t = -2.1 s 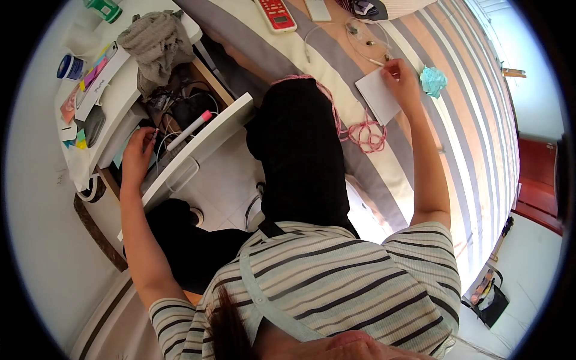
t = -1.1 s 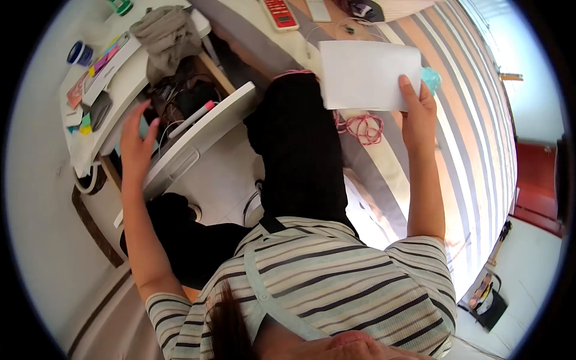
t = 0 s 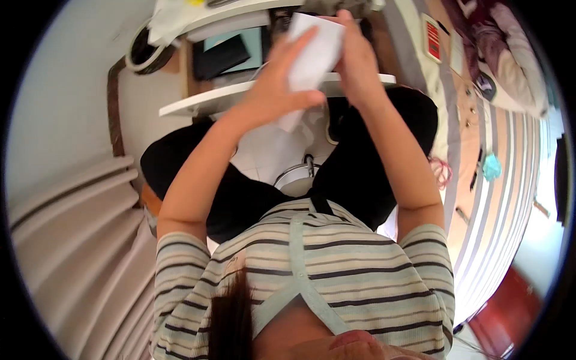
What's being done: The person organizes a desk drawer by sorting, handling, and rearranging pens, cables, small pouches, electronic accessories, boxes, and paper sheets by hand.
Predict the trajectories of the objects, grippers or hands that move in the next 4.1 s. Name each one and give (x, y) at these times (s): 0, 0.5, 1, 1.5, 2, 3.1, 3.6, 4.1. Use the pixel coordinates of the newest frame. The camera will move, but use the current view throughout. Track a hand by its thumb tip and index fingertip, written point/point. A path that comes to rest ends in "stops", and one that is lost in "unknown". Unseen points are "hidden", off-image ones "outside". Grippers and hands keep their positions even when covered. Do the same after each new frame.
folded white paper: (311, 58) (242, 39) (216, 51) (225, 52) (242, 47) (231, 47) (224, 49) (224, 49)
black pens: (476, 169) (476, 169) (476, 169) (477, 161) (478, 94) (302, 50) (312, 52) (312, 52)
red and white calculator: (432, 39) (432, 39) (432, 39) (432, 39) (432, 39) (432, 39) (429, 37) (312, 31)
left hand: (326, 99)/(318, 30) (247, 36)/(235, 16) (211, 41)/(215, 30) (216, 43)/(227, 24) (232, 51)/(239, 37) (221, 68)/(236, 48) (270, 61)/(283, 41) (276, 76)/(288, 60)
right hand: (345, 18)/(318, 22) (344, 40)/(353, 18) (464, 225)/(468, 215) (472, 168)/(477, 169) (474, 97)/(478, 106) (320, 41)/(312, 29) (421, 47)/(435, 37) (325, 39)/(313, 16)

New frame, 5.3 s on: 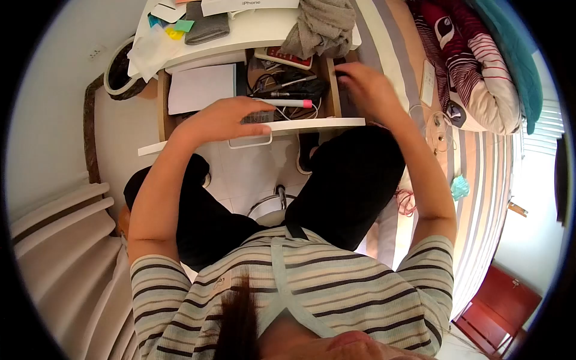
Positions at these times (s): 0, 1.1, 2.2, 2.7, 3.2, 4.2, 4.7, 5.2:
white remote control: (428, 83) (381, 66) (289, 56) (394, 60) stops
white drawer: (256, 121) (249, 123) (246, 124) (244, 118) (242, 96) (238, 135) stops
gray cloth: (322, 27) (322, 27) (322, 27) (322, 27) (319, 20) (281, 14) stops
white iPhone box: (250, 4) (250, 4) (250, 4) (250, 4) (250, 4) outside (233, 2) (246, 2)
left hand: (266, 129)/(270, 109) (253, 141)/(263, 122) (236, 141)/(235, 130) (239, 132)/(235, 120) (237, 110)/(234, 96) (231, 154)/(230, 137) (190, 92)/(194, 82) (202, 73)/(196, 51)
right hand: (344, 79)/(336, 67) (383, 89)/(394, 65) (305, 78)/(305, 44) (385, 62)/(400, 47) (336, 16)/outside outside (275, 11)/outside outside

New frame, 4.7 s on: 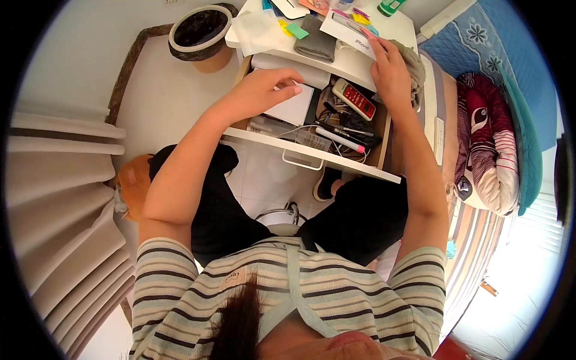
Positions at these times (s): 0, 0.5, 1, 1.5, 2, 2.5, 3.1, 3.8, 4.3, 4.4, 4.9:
folded white paper: (292, 105) (292, 105) (292, 105) (292, 105) (292, 105) (292, 105) (287, 97) (288, 98) (292, 91) (293, 86) (289, 81)
yellow sticky tab pack: (360, 18) (362, 19) (361, 19) (375, 16) (330, 97) (267, 129) stops
pink, purple and blue sticky tabs: (367, 27) (376, 29) (373, 27) (369, 25) (364, 23) (364, 23) (369, 26) (366, 18) (392, 26) (356, 78) (291, 136)
left hand: (300, 91)/(300, 83) (311, 80)/(312, 58) (313, 74)/(314, 58) (313, 68)/(317, 52) (303, 49)/(306, 49) (300, 62)/(302, 56) (273, 110)/(291, 85) (272, 113)/(291, 89) (273, 92)/(279, 89) (266, 89)/(282, 83) (262, 82)/(283, 75)
right hand: (379, 61)/(374, 38) (370, 28)/(372, 19) (359, 23)/(355, 12) (375, 21)/(374, 13) (329, 99)/(321, 84) (340, 63)/(335, 49) (373, 34)/(373, 31) (358, 21)/(361, 18) (384, 21)/(380, 14) (346, 71)/(340, 61) (363, 62)/(363, 39)

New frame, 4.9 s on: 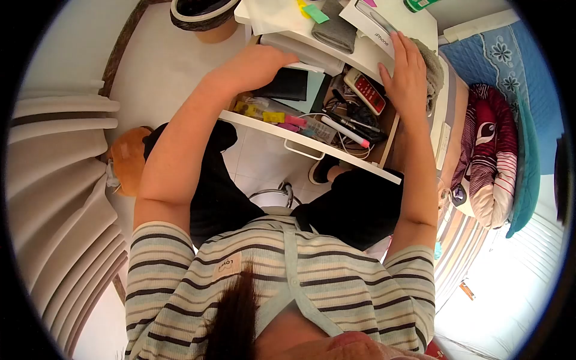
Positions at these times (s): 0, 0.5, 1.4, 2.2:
folded white paper: (301, 67) (299, 86) (307, 87) (278, 48)
white iPhone box: (373, 27) (402, 54) (366, 96) (284, 72)
left hand: (272, 65)/(295, 60) (271, 91)/(288, 78) (275, 83)/(300, 73) (251, 59)/(266, 40)
right hand: (385, 59)/(391, 37) (405, 88)/(420, 70) (376, 127)/(386, 110) (304, 111)/(296, 86)

